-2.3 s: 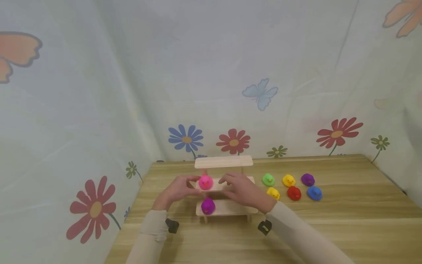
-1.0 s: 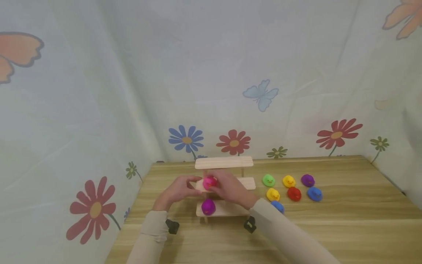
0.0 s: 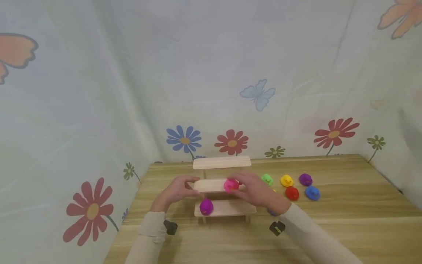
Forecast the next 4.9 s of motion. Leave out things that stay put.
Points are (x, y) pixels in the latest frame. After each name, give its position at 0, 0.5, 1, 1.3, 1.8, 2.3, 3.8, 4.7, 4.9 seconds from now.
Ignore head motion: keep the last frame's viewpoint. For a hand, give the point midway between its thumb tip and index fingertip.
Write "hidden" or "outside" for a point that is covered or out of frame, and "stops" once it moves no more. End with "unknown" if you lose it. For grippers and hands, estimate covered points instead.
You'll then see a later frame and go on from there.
pink rubber duck: (231, 186) (241, 186) (253, 187) (261, 189) (271, 194) (284, 198) (297, 209) stops
right hand: (223, 185) (234, 185) (248, 186) (255, 187) (267, 192) (277, 197) (290, 208) (279, 205) (272, 206)

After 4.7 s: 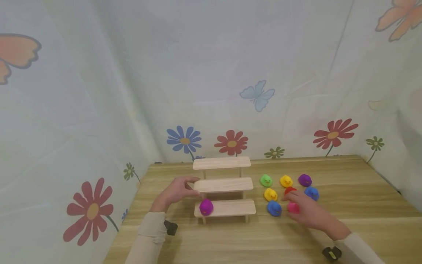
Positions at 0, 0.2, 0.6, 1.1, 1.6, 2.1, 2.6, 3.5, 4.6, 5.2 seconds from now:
purple rubber duck: (206, 207) (206, 207) (206, 207) (206, 207) (206, 207) (206, 207) (206, 207) (207, 208) (214, 210) (233, 213)
right hand: (278, 205) (272, 206) (262, 205) (245, 209) (231, 210) (219, 209) (206, 206) (200, 207) (207, 211) (226, 212)

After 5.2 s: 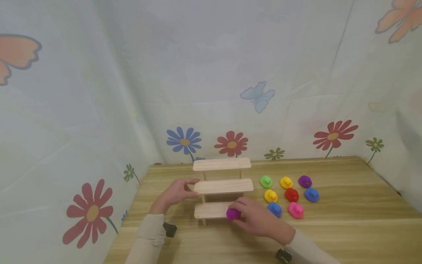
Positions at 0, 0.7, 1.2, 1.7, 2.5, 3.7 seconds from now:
purple rubber duck: (233, 214) (265, 202) (283, 199) (298, 198) (314, 203) (319, 209)
right hand: (227, 213) (259, 203) (275, 199) (289, 197) (305, 204) (311, 210)

